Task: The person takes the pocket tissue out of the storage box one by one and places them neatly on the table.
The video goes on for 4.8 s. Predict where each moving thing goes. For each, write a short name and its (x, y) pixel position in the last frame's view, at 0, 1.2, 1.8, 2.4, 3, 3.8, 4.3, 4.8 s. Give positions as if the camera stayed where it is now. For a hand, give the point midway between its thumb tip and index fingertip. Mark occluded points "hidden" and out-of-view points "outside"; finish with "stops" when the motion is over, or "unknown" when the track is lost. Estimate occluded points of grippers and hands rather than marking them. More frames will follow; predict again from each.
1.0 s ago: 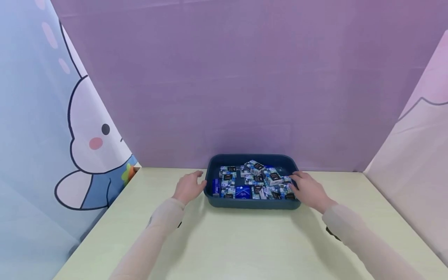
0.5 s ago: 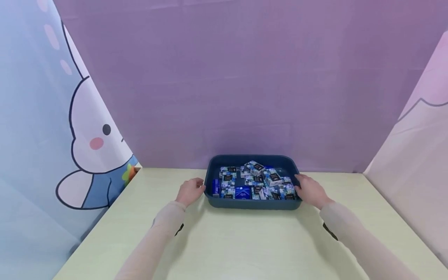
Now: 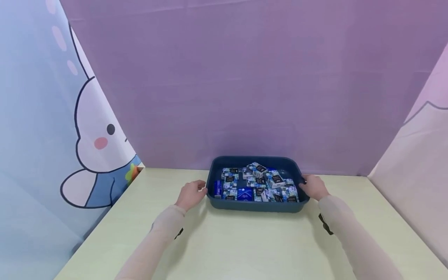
left hand: (205, 186) (220, 186) (221, 190) (221, 191) (218, 190) (220, 184) (218, 182) (217, 186)

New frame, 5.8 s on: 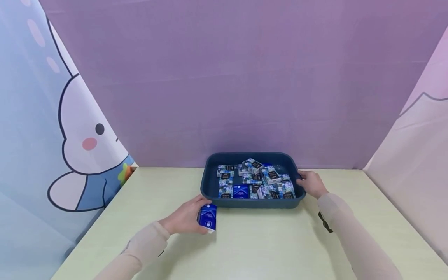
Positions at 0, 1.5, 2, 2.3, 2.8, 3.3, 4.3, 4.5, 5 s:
left hand: (210, 216) (206, 218) (207, 219) (208, 219) (209, 219) (208, 220) (227, 191) (235, 189) (242, 191)

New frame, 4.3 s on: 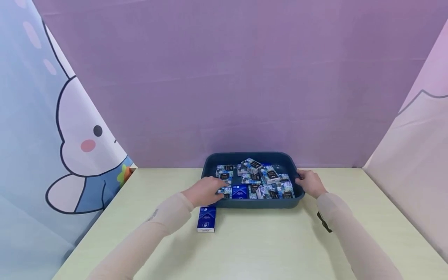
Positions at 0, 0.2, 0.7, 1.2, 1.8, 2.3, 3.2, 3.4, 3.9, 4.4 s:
dark blue pocket tissue pack: (240, 192) (240, 192) (242, 192) (242, 192) (243, 193) (243, 191) (240, 189) (237, 187) (231, 183) (227, 198)
left hand: (226, 191) (233, 190) (241, 191) (240, 190) (239, 190) (239, 190) (239, 189) (237, 186) (229, 182) (227, 197)

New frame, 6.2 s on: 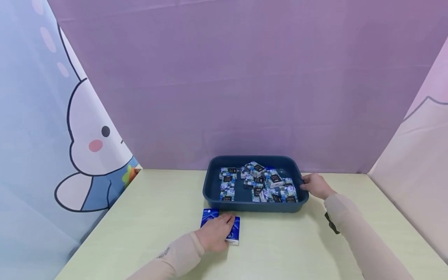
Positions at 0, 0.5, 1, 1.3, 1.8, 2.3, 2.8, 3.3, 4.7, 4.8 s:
dark blue pocket tissue pack: (233, 230) (230, 225) (229, 225) stops
left hand: (231, 231) (228, 228) (226, 227) (226, 226) (225, 224) (213, 224) (213, 221) (230, 207) (268, 200) (269, 200)

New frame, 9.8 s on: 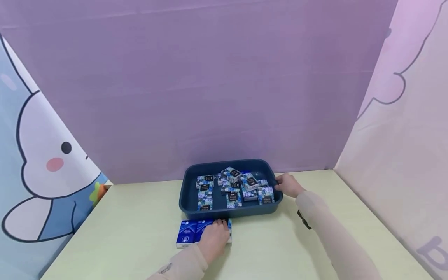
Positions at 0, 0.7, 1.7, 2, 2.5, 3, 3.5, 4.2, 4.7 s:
left hand: (224, 233) (222, 231) (222, 231) (223, 230) (232, 223) (228, 200) (229, 202) (232, 204) (234, 201)

